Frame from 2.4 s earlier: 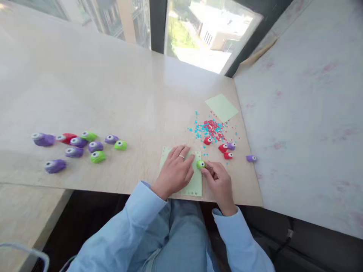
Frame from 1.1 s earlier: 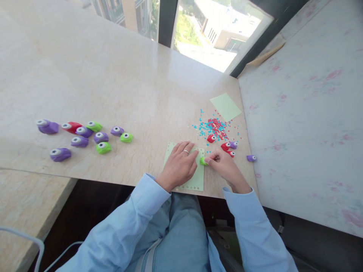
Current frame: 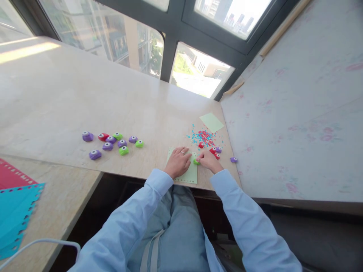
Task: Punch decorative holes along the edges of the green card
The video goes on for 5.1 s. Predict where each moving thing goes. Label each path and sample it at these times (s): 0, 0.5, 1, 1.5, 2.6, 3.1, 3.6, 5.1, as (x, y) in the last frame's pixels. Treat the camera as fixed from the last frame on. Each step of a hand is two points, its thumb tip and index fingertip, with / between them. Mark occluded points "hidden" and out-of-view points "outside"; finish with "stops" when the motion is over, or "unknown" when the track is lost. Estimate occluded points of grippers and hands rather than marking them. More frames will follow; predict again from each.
green card with punched edges: (183, 167) (183, 167) (183, 167) (183, 167) (183, 167) (181, 166) (183, 174) (182, 159)
green craft punch: (196, 161) (197, 162) (208, 166) (208, 170) (157, 154) (161, 153) (161, 153) (164, 152)
left hand: (189, 160)/(191, 156) (188, 159)/(191, 156) (188, 159)/(191, 156) (196, 159)/(197, 158) (158, 156)/(158, 150) (158, 158)/(156, 151) (166, 180)/(165, 173) (162, 154)/(163, 149)
right hand: (197, 159)/(200, 160) (195, 166)/(194, 159) (205, 168)/(205, 162) (206, 174)/(206, 166) (199, 179)/(197, 174) (189, 177)/(191, 169) (201, 189)/(199, 195) (191, 159)/(188, 161)

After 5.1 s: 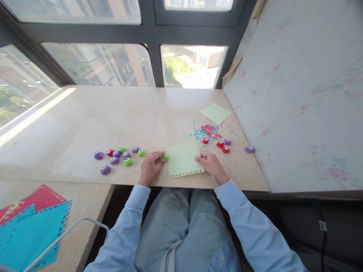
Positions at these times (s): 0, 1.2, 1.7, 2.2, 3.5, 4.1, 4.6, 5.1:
left hand: (165, 158)/(166, 153) (165, 159)/(165, 153) (166, 158)/(165, 153) (165, 159)/(164, 154) (163, 152)/(153, 159) (167, 155)/(156, 155) (164, 159)/(162, 154) (166, 158)/(163, 155)

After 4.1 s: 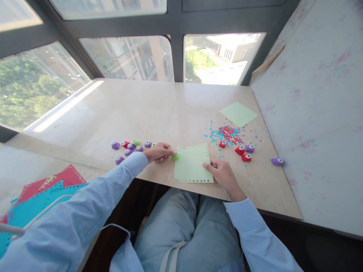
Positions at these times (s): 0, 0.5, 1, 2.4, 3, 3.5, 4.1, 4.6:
green card with punched edges: (192, 164) (192, 164) (193, 163) (202, 160) (202, 160) (200, 164) stops
green craft punch: (176, 156) (176, 156) (176, 156) (154, 150) (149, 153) stops
red craft punch: (246, 158) (246, 158) (246, 158) (246, 158) (246, 158) (246, 158) (246, 157) (222, 166)
left hand: (179, 154)/(167, 153) (175, 158)/(173, 152) (177, 157)/(174, 154) (149, 153)/(150, 150) (189, 151)/(185, 151) (192, 151)/(188, 149) stops
right hand: (203, 164)/(203, 169) (203, 163)/(201, 165) (203, 164)/(203, 168) (216, 164)/(222, 173) (217, 164)/(223, 172) (219, 170)/(216, 165) (245, 161)/(247, 153) (222, 171)/(222, 163)

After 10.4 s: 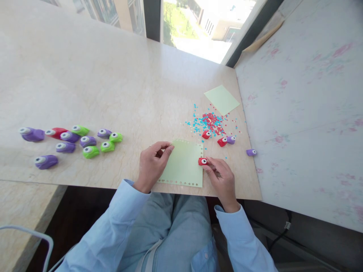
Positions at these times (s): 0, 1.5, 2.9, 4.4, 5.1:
green card with punched edges: (183, 163) (182, 164) (182, 160) (189, 173) (189, 173)
red craft punch: (202, 162) (202, 161) (203, 158) (176, 162) (156, 150)
left hand: (172, 148)/(172, 147) (172, 148)/(172, 149) (169, 147)/(170, 145) (177, 168)/(180, 156) (162, 155)/(158, 147)
right hand: (206, 166)/(205, 158) (204, 159)/(207, 161) (202, 163)/(198, 155) (179, 172)/(171, 168) (213, 206)/(208, 197)

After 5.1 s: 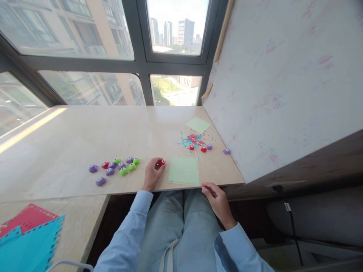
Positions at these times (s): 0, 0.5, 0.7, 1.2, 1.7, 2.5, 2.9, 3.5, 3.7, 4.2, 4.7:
green card with punched edges: (184, 171) (184, 170) (184, 178) (182, 176) (193, 180) (182, 164) stops
right hand: (203, 187)/(201, 185) (194, 181)/(189, 193) (196, 187)/(195, 193) (193, 168)/(193, 173) (202, 178)/(200, 173) (188, 158)/(188, 157) unknown

